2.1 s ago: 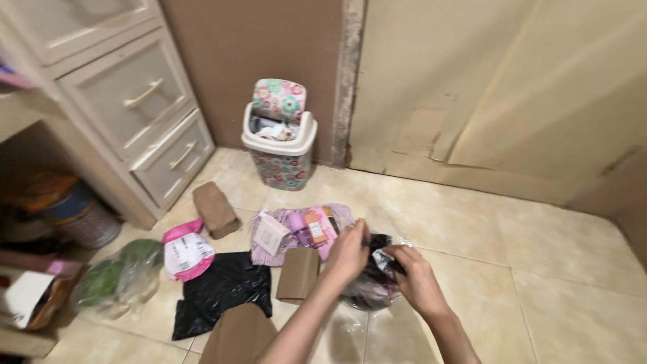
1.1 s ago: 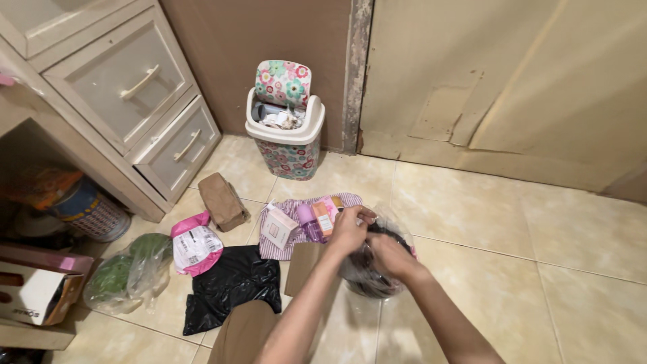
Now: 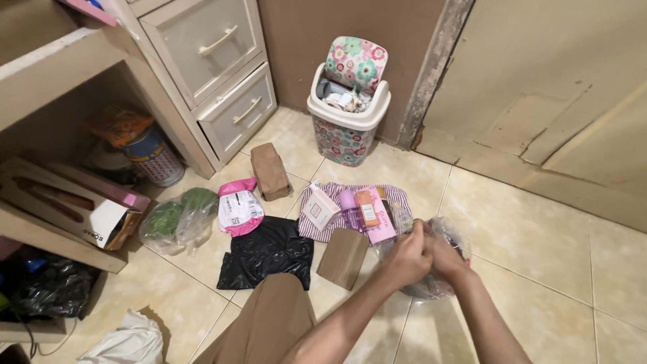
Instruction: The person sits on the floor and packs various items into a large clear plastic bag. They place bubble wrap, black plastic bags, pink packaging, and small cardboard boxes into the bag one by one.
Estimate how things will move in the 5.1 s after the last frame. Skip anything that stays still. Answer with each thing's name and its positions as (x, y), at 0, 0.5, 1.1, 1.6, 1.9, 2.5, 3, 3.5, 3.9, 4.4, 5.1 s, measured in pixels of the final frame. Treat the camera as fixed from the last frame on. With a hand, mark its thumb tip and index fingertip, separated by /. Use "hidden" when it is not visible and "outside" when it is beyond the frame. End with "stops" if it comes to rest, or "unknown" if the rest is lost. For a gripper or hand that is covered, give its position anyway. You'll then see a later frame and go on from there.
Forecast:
large clear plastic bag: (433, 265) (432, 264) (419, 246) (426, 272) (426, 272) (426, 272) (426, 272) (426, 272) (426, 272) (426, 272) (412, 271)
black plastic mailer with white label: (445, 251) (434, 259) (423, 255) (413, 251) (413, 251) hidden hidden hidden hidden hidden hidden
pink plastic packaging: (240, 207) (240, 207) (240, 207) (223, 198) (254, 200) (385, 224) (460, 252) (483, 239) (489, 248) (469, 246) (427, 238)
left hand: (426, 248)/(421, 224) (425, 250)/(406, 224) (255, 232)/(254, 221) (231, 217)/(221, 213) (236, 212)/(237, 204) (356, 229)/(338, 201) (465, 284)/(440, 236) (447, 257)/(470, 236) (497, 269)/(486, 238) (425, 232)/(429, 198) (441, 221)/(427, 198)
right hand: (415, 255)/(408, 244) (440, 259)/(425, 247) (360, 221)/(361, 219) (306, 228)/(306, 226) (294, 231)/(303, 209) (394, 231)/(417, 207) (470, 256)/(470, 244) (448, 285)/(509, 241) (482, 266)/(505, 250) (474, 265)/(500, 251) (440, 271)/(429, 247)

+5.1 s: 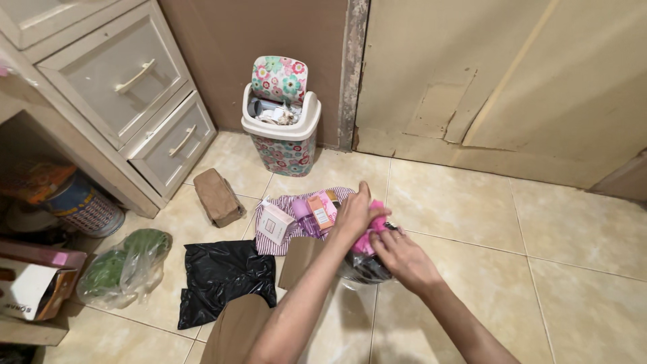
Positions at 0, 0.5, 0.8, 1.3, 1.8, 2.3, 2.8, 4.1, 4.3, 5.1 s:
large clear plastic bag: (368, 263) (372, 267) (380, 266) (382, 272) (391, 273) (386, 266) (397, 268) (389, 270) stops
pink plastic packaging: (372, 229) (376, 277) (371, 278) (399, 259) (395, 265) (397, 245) hidden (393, 231) (393, 231) hidden
black plastic bag: (226, 279) (226, 279) (226, 279) (226, 279) (226, 279) (226, 279) (226, 279) (207, 272) (200, 261) (380, 236)
left hand: (382, 210)/(367, 191) (383, 232)/(381, 226) (398, 228)/(389, 226) (393, 228)/(412, 217) (418, 241)/(399, 234) (426, 223)/(404, 223) (424, 229)/(414, 224) (187, 291)/(174, 282) (183, 275)/(177, 263) (351, 221)/(335, 193)
right hand: (389, 257)/(375, 236) (401, 291)/(383, 278) (393, 294)/(381, 276) (414, 282)/(411, 254) (410, 281)/(402, 250) (415, 249)/(411, 230) (397, 229)/(396, 216) (282, 261)/(288, 246) (253, 277)/(268, 233) (396, 241)/(394, 218)

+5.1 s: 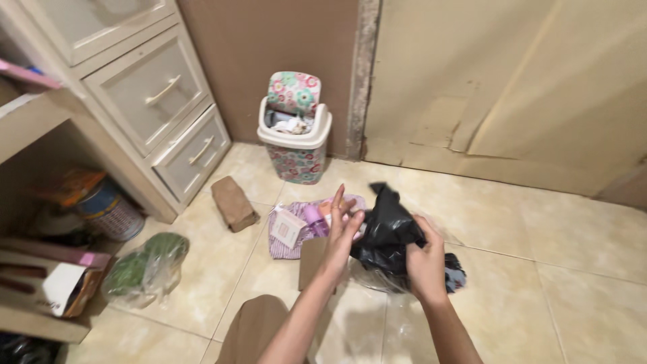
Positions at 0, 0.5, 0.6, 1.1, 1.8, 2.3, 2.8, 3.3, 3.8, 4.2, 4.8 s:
large clear plastic bag: (396, 275) (396, 275) (396, 275) (410, 263) (403, 265) (407, 267) (395, 268) (394, 258) (398, 253) (388, 253) (400, 250)
black plastic bag: (388, 235) (441, 248) (450, 247) (485, 259) (421, 236) (413, 250) hidden hidden hidden hidden hidden
left hand: (361, 219)/(346, 194) (428, 241)/(427, 204) (435, 244)/(433, 207) (449, 241)/(445, 215) (407, 208)/(412, 204) (434, 212)/(421, 215) (418, 218)/(410, 216) (424, 218)/(429, 219) (427, 192)/(439, 194) (409, 199)/(413, 182) (180, 320)/(178, 316)
right hand: (403, 238)/(401, 216) (454, 248)/(463, 223) (448, 249)/(472, 221) (490, 266)/(494, 240) (418, 262)/(417, 238) (408, 268)/(398, 252) (378, 252)/(374, 232) (391, 247)/(386, 233) (391, 253)/(379, 236) (375, 242)/(369, 218) (413, 242)/(413, 227)

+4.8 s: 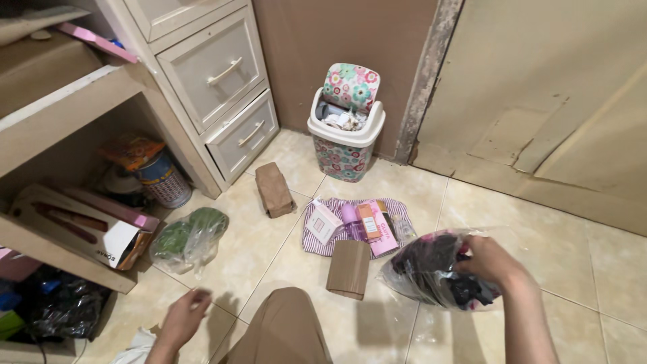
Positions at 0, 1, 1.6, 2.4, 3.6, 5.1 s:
large clear plastic bag: (440, 271) (392, 258) (392, 258) (440, 279) (423, 263) (369, 303)
crumpled white plastic wrap: (136, 348) (169, 355) (271, 270) (540, 291) (449, 233) (424, 271)
left hand: (210, 298)/(208, 293) (174, 358)/(151, 338) (277, 277)/(242, 250) (470, 266)/(482, 259) (439, 222)/(463, 217) (406, 254)/(427, 250)
right hand: (457, 266)/(459, 249) outside/(190, 298) (305, 277)/(299, 258) (546, 309)/(563, 301) (444, 248)/(447, 245) (421, 323)/(412, 282)

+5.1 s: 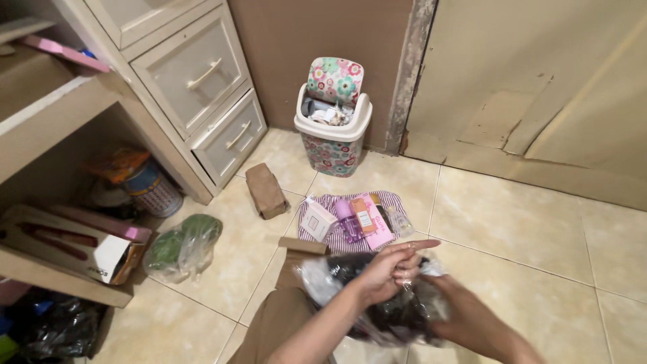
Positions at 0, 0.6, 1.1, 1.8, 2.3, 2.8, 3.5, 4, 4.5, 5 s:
large clear plastic bag: (374, 301) (437, 320) (425, 321) (437, 327) (442, 328) (436, 337) (445, 341) (426, 328) (426, 325) (418, 322)
crumpled white plastic wrap: (429, 267) (445, 292) (445, 299) (471, 344) stops
flattened brown cardboard box: (301, 255) (301, 255) (301, 255) (310, 280) (310, 274) (348, 240) outside (508, 344) (470, 300) (459, 291)
left hand: (409, 250)/(430, 245) (416, 262)/(423, 267) (419, 265)/(422, 261) (318, 280)/(313, 240) (296, 287)/(299, 250) (318, 239)/(310, 215) (479, 314)/(494, 266) (489, 280)/(487, 276) (478, 271)/(480, 271) (475, 263)/(465, 258)
right hand: (428, 319)/(417, 278) (421, 305)/(414, 300) (412, 302)/(402, 295) (446, 286)/(444, 279) (454, 295)/(450, 285) (448, 315)/(482, 248) (599, 358)/(639, 338) (476, 318)/(480, 295) (462, 305)/(462, 293) (448, 306)/(454, 289)

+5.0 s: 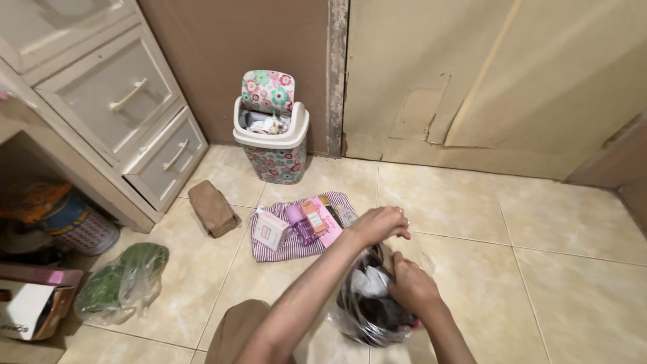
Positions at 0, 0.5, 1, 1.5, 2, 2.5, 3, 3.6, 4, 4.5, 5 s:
large clear plastic bag: (374, 301) (378, 303) (384, 304) (387, 301) (390, 289) (389, 302) (389, 302) (389, 302) (389, 302) (385, 302) (377, 301)
small taped brown cardboard box: (213, 208) (213, 208) (213, 208) (213, 208) (213, 208) (213, 208) (210, 204) (326, 204) (432, 230) (470, 247) (443, 252)
left hand: (410, 236)/(403, 233) (407, 240)/(406, 240) (380, 243)/(365, 230) (373, 235)/(377, 231) (292, 219)/(288, 218) (244, 205)/(207, 194) (228, 212)/(188, 212) (328, 255)/(291, 193) (412, 291)/(386, 214) (405, 264)/(390, 228) (381, 239)/(386, 231)
right hand: (396, 279)/(399, 263) (390, 263)/(386, 259) (375, 266)/(377, 255) (381, 265)/(377, 266) (390, 259)/(404, 253) (366, 236)/(376, 225) (378, 230)/(384, 218) (330, 260)/(382, 193) (413, 256)/(490, 212) (444, 266)/(519, 240) (422, 276)/(464, 246)

